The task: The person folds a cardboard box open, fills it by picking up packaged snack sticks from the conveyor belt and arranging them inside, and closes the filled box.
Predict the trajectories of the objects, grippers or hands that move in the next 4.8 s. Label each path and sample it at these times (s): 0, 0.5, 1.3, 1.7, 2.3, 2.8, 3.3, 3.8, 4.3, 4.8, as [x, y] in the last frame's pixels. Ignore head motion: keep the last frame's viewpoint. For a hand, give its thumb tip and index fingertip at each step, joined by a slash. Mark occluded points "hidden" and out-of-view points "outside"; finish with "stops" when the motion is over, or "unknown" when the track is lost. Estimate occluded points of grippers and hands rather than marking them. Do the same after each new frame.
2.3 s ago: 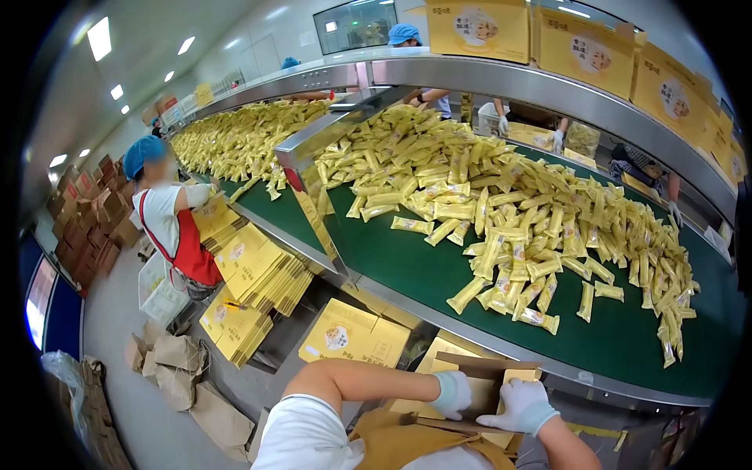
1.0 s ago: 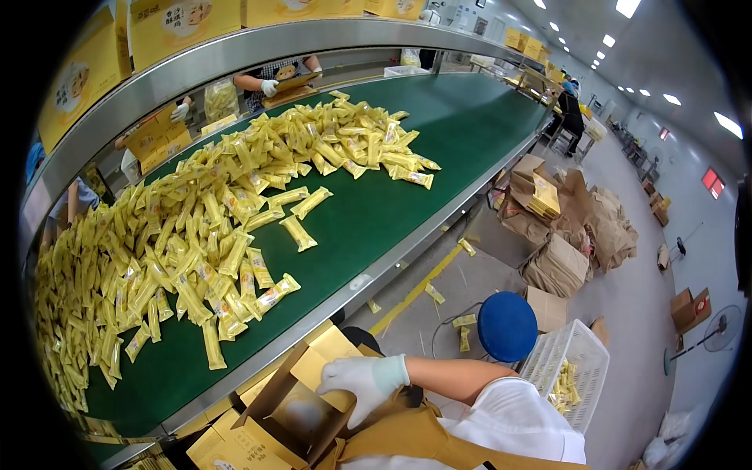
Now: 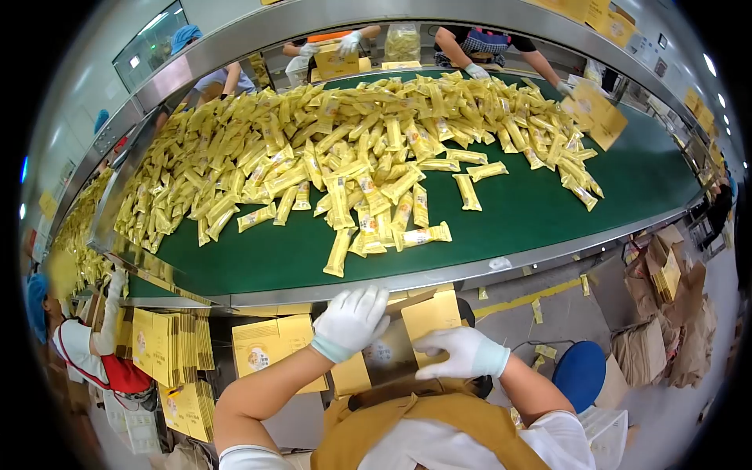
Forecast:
yellow cardboard box: [394, 349] [393, 345] [406, 329] [376, 338] [352, 346] [379, 348] [381, 347] [366, 342] stops
left hand: [384, 317]/[383, 289] [392, 385]/[405, 332] [353, 332]/[383, 328] [347, 329]/[354, 328] [324, 348]/[327, 332] [345, 351]/[344, 336] [335, 344]/[317, 324] [379, 230]/[362, 194] [328, 253]/[327, 223] [334, 272]/[333, 246]
right hand: [419, 374]/[421, 343] [416, 340]/[441, 298] [444, 331]/[463, 291] [388, 345]/[407, 301] [384, 346]/[388, 305] [414, 344]/[421, 307] [424, 331]/[431, 308] [403, 205]/[411, 186] [382, 225]/[392, 202] [431, 268]/[421, 246]

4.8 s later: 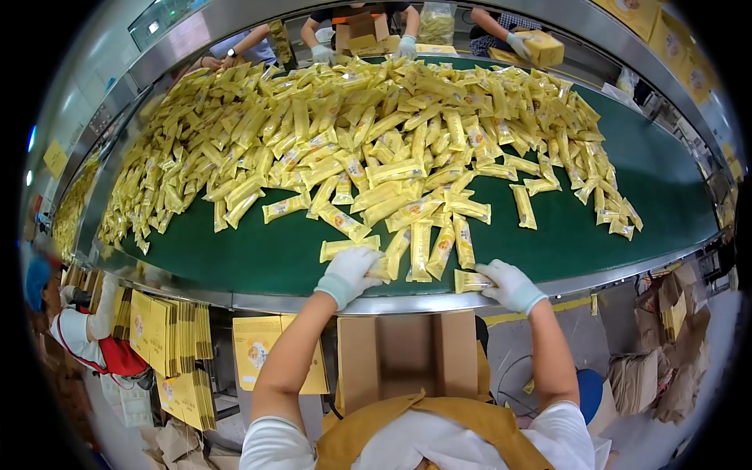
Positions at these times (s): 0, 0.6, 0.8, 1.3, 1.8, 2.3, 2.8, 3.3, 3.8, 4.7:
bunch of yellow snack sticks: [378, 267] [393, 258] [353, 244] [362, 243] [362, 243] [348, 263] [335, 264] [340, 246] [342, 258] [289, 267]
bunch of yellow snack sticks: [475, 281] [478, 246] [494, 236] [446, 253] [468, 258] [483, 273] [417, 271] [463, 257] [446, 266] [409, 297]
left hand: [379, 286]/[381, 256] [396, 274]/[387, 256] [344, 259]/[343, 239] [356, 259]/[354, 234] [352, 261]/[356, 235] [349, 293]/[341, 242] [332, 293]/[327, 249] [328, 268]/[337, 229] [334, 288]/[335, 247] [288, 283]/[287, 248]
right hand: [486, 293]/[477, 268] [470, 255]/[483, 244] [500, 252]/[503, 236] [456, 260]/[455, 248] [477, 272]/[479, 256] [479, 302]/[492, 251] [420, 302]/[409, 258] [459, 290]/[470, 249] [442, 300]/[451, 259] [391, 347]/[388, 269]

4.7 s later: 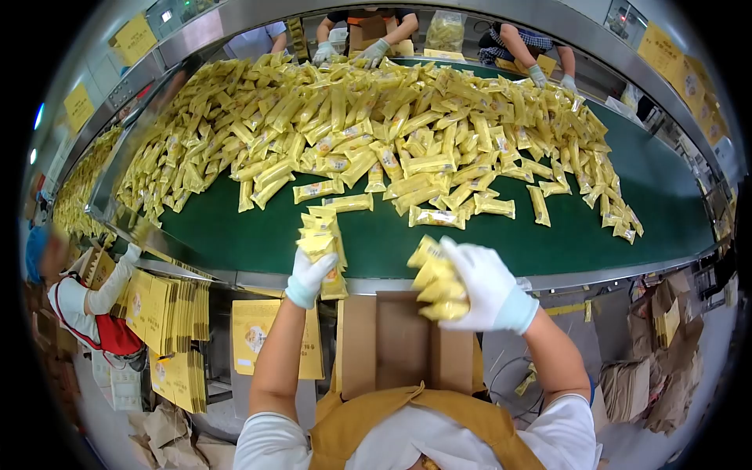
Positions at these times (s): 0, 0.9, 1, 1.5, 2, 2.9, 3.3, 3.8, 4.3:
bunch of yellow snack sticks: [322, 249] [407, 327] [408, 326] [399, 323] [379, 317] stops
bunch of yellow snack sticks: [438, 282] [398, 366] [395, 366] [394, 368] [379, 359] stops
bunch of yellow snack sticks: hidden hidden hidden hidden hidden [334, 256] [337, 226] [348, 220] [393, 193]
bunch of yellow snack sticks: hidden hidden hidden hidden hidden [451, 268] [467, 271] [450, 244] [405, 247]
left hand: [334, 259]/[329, 227] [409, 336]/[419, 306] [409, 335]/[417, 303] [393, 345]/[407, 328] [372, 174]/[354, 155] [339, 271]/[341, 234] [343, 239]/[335, 223] [360, 233]/[344, 216] [408, 216]/[403, 192]
right hand: [442, 316]/[447, 241] [403, 388]/[390, 367] [398, 382]/[390, 363] [407, 362]/[394, 356] [453, 189]/[463, 176] [435, 282]/[453, 232] [468, 284]/[466, 265] [454, 259]/[461, 243] [406, 261]/[414, 244]

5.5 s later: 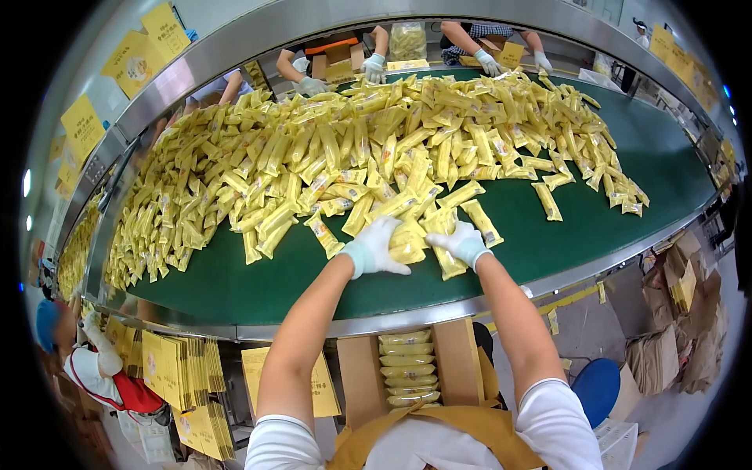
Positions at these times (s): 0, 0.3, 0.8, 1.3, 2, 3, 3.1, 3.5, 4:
bunch of yellow snack sticks: [405, 242] [413, 259] [396, 275] [296, 304] [391, 362] [377, 354] stops
bunch of yellow snack sticks: [444, 241] [464, 259] [460, 269] [458, 305] [410, 403] [391, 393] stops
left hand: [407, 272]/[396, 222] [405, 285]/[411, 237] [402, 305]/[391, 247] [259, 291]/[292, 279] [399, 398]/[389, 334] [359, 310]/[370, 291] [359, 247]/[350, 221] [366, 261]/[361, 226] [306, 279]/[295, 260]
right hand: [426, 240]/[454, 228] [458, 285]/[467, 248] [454, 297]/[468, 243] [461, 293]/[432, 291] [400, 419]/[377, 386] [428, 261]/[424, 248] [425, 223]/[431, 198] [392, 252]/[398, 218] [441, 278]/[434, 241]

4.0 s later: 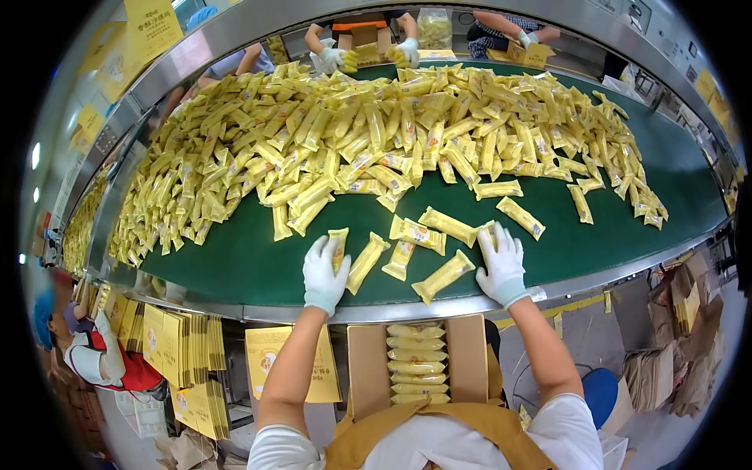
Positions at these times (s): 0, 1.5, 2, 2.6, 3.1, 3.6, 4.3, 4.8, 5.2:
yellow cardboard box: [417, 364] [417, 364] [417, 364] [417, 364] [417, 364] [417, 364] [391, 385] [411, 302] [493, 30]
bunch of yellow snack sticks: [336, 250] [414, 239] [378, 258] [354, 254] [400, 363] [393, 356] [382, 384] [423, 304] [536, 4]
bunch of yellow snack sticks: [488, 239] [454, 249] [450, 266] [420, 315] [386, 395] [398, 400] [384, 421] [378, 326] [442, 11]
left hand: [345, 260]/[335, 240] [407, 259]/[400, 241] [383, 287]/[370, 243] [363, 276]/[333, 236] [403, 392]/[396, 326] [409, 409]/[403, 351] [302, 386]/[288, 363] [396, 379]/[349, 328] [411, 117]/[369, 61]
right hand: [483, 269]/[482, 232] [471, 257]/[469, 247] [453, 290]/[461, 250] [420, 350]/[427, 282] [381, 396]/[370, 377] [420, 409]/[417, 403] [417, 360]/[409, 351] [468, 310]/[479, 311] [632, 143]/[611, 107]

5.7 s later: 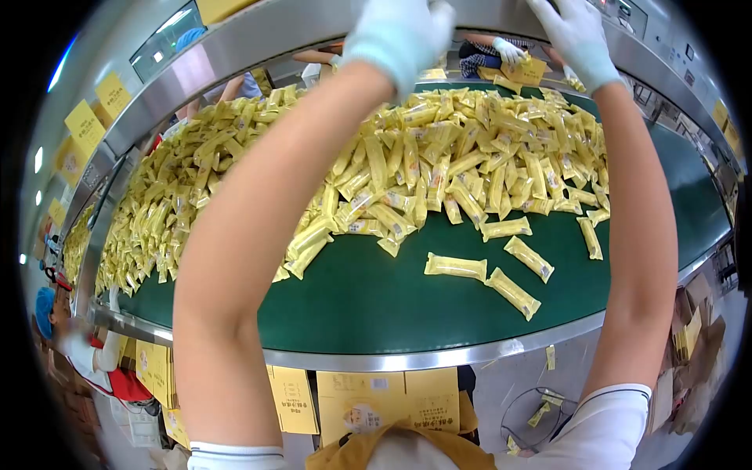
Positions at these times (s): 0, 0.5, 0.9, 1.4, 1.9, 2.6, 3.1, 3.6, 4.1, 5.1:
yellow cardboard box: [388, 403] [388, 403] [388, 403] [388, 403] [388, 403] [388, 403] [372, 403] [363, 429] [388, 432] [342, 435]
loose heap of yellow snack sticks: [405, 211] [405, 211] [382, 217] [386, 234] [336, 266] [331, 283] [327, 291] stops
left hand: outside [316, 218]/[303, 207] [360, 211]/[342, 194] [361, 251]/[349, 227] [318, 284]/[303, 260] [324, 330]/[288, 290] [313, 386]/[297, 375] [255, 426]/[291, 415] outside [334, 450]/[329, 442]
right hand: outside [563, 200]/[560, 200] [493, 184]/[500, 175] [437, 223]/[446, 204] [355, 264]/[362, 239] [358, 300]/[387, 268] [439, 381]/[458, 369] [472, 419]/[479, 388] [442, 417]/[456, 387] outside/[366, 451]

